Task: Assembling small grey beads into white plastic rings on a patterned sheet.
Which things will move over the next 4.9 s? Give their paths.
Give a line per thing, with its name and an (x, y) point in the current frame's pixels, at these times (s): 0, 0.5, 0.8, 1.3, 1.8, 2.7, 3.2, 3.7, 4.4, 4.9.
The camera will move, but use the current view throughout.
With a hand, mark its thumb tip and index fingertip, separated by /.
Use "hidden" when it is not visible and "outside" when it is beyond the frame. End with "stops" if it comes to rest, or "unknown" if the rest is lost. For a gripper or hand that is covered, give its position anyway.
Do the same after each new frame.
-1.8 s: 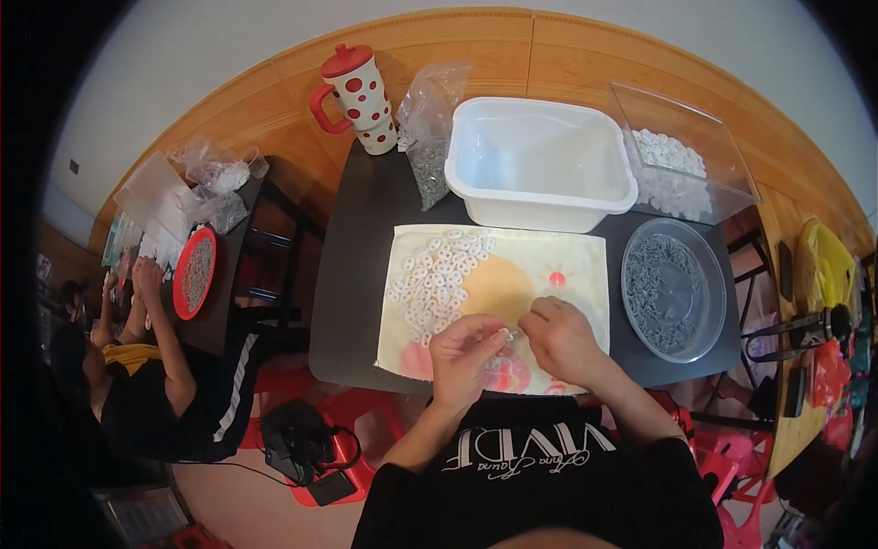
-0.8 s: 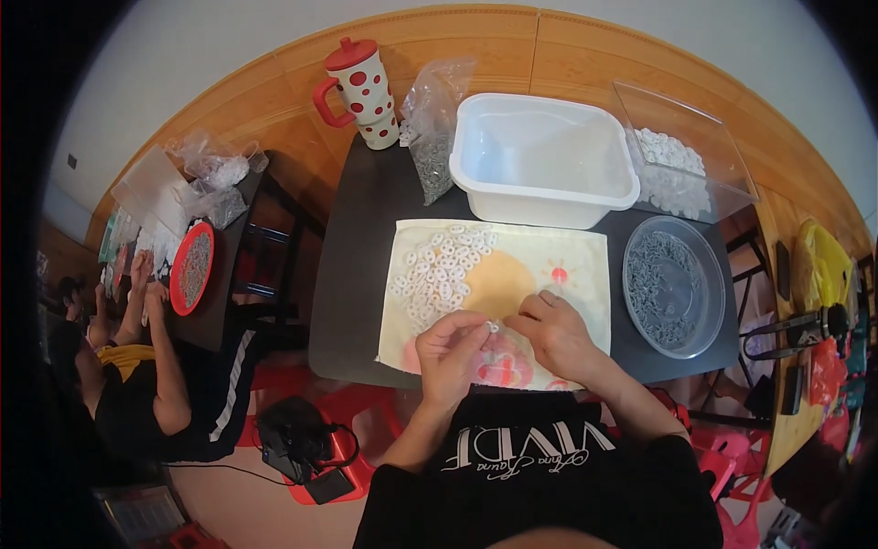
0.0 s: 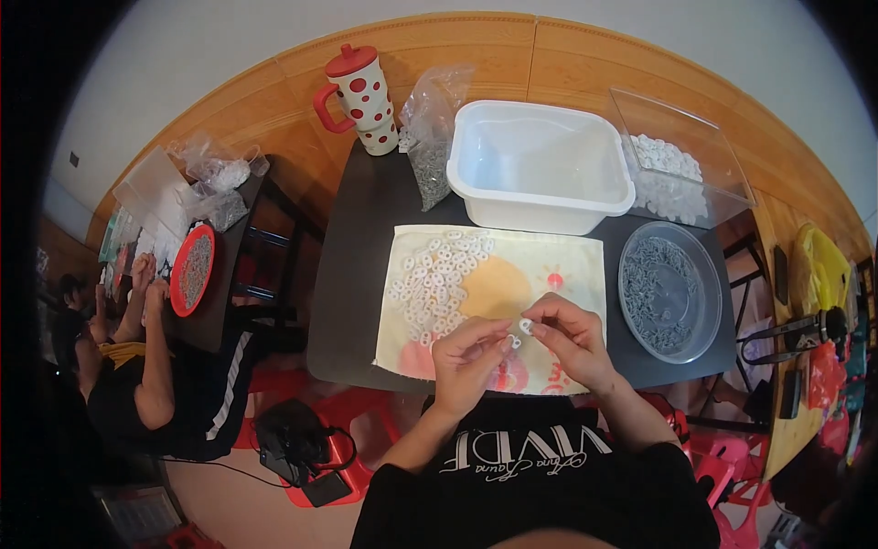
left hand: (506, 345)/(509, 322) (505, 342)/(507, 323) (507, 343)/(509, 325) (512, 353)/(519, 323) (496, 353)/(514, 328) (491, 358)/(507, 323) (496, 355)/(514, 329) (498, 351)/(507, 325) (505, 356)/(509, 343) (510, 355)/(512, 339)
right hand: (533, 331)/(523, 318) (527, 341)/(515, 324) (526, 345)/(515, 322) (531, 349)/(514, 332) (523, 368)/(512, 351) (519, 376)/(503, 356) (523, 374)/(509, 362) (538, 358)/(519, 338) (560, 328)/(552, 316) (533, 339)/(538, 334)

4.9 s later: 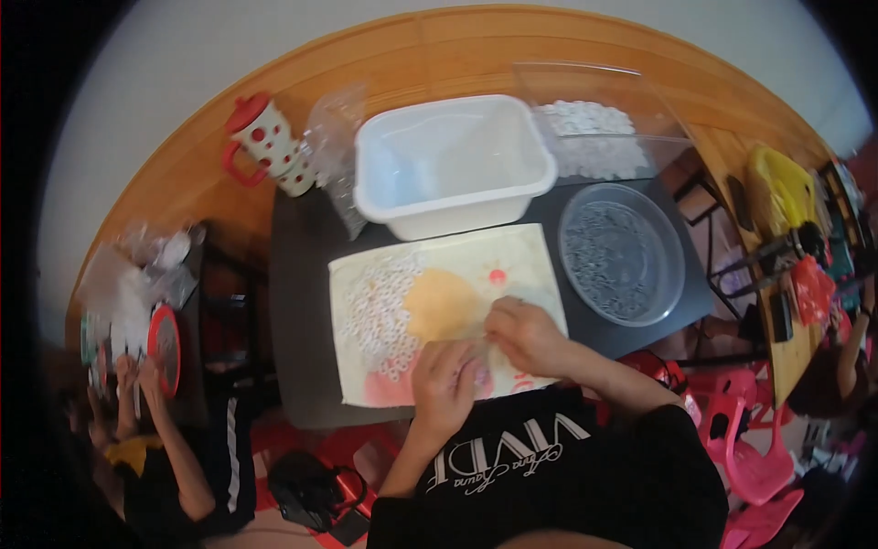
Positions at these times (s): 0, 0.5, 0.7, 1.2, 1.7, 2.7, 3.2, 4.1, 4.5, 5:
small white plastic ring: hidden (474, 344) (476, 342) (479, 345) (482, 348) (470, 360) (421, 387) (447, 372) (473, 358) (482, 359)
left hand: (473, 360)/(469, 345) (469, 351)/(470, 342) (469, 344)/(471, 334) (476, 344)/(480, 329) (473, 355)/(471, 321) (468, 364)/(463, 337) (417, 392)/(406, 374) (441, 378)/(437, 358) (468, 364)/(460, 334) (475, 363)/(466, 330)
right hand: (492, 339)/(494, 332) (609, 275)/(606, 267) (628, 263)/(625, 257) (613, 266)/(609, 260) (493, 340)/(493, 338) (490, 331)/(486, 322) (435, 342)/(432, 334) (477, 330)/(458, 326) (482, 331)/(473, 327) (483, 338)/(476, 334)

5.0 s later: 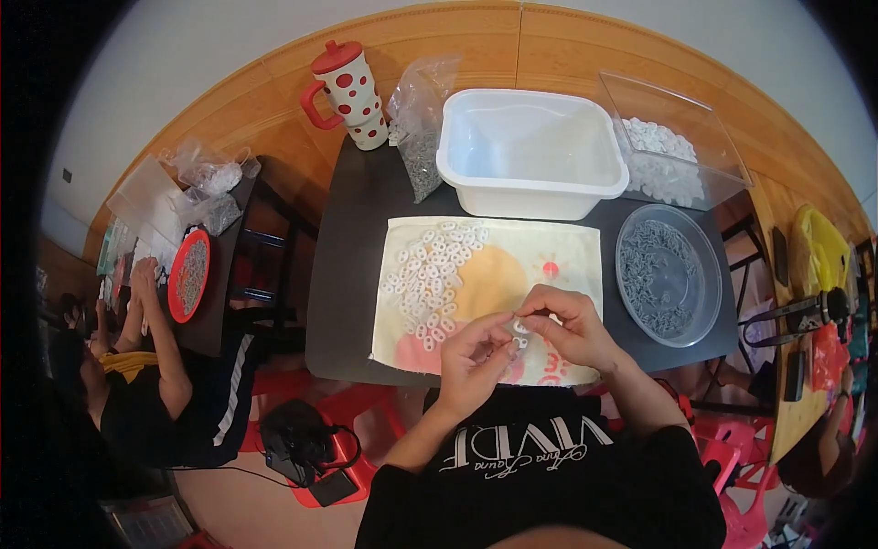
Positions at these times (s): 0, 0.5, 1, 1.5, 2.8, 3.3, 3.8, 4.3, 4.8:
left hand: (512, 346)/(511, 312) (509, 342)/(506, 310) (499, 336)/(508, 321) (495, 346)/(501, 340) (515, 354)/(521, 332) (377, 318)/(372, 306) (391, 304)/(388, 288) (378, 238)/(377, 218) (400, 222)/(396, 223)
right hand: (526, 323)/(521, 318) (526, 338)/(514, 327) (529, 344)/(516, 334) (523, 357)/(515, 347) (692, 129)/(693, 125) (585, 338)/(574, 324) (593, 349)/(589, 339) (585, 337)/(581, 318) (569, 281)/(565, 253)

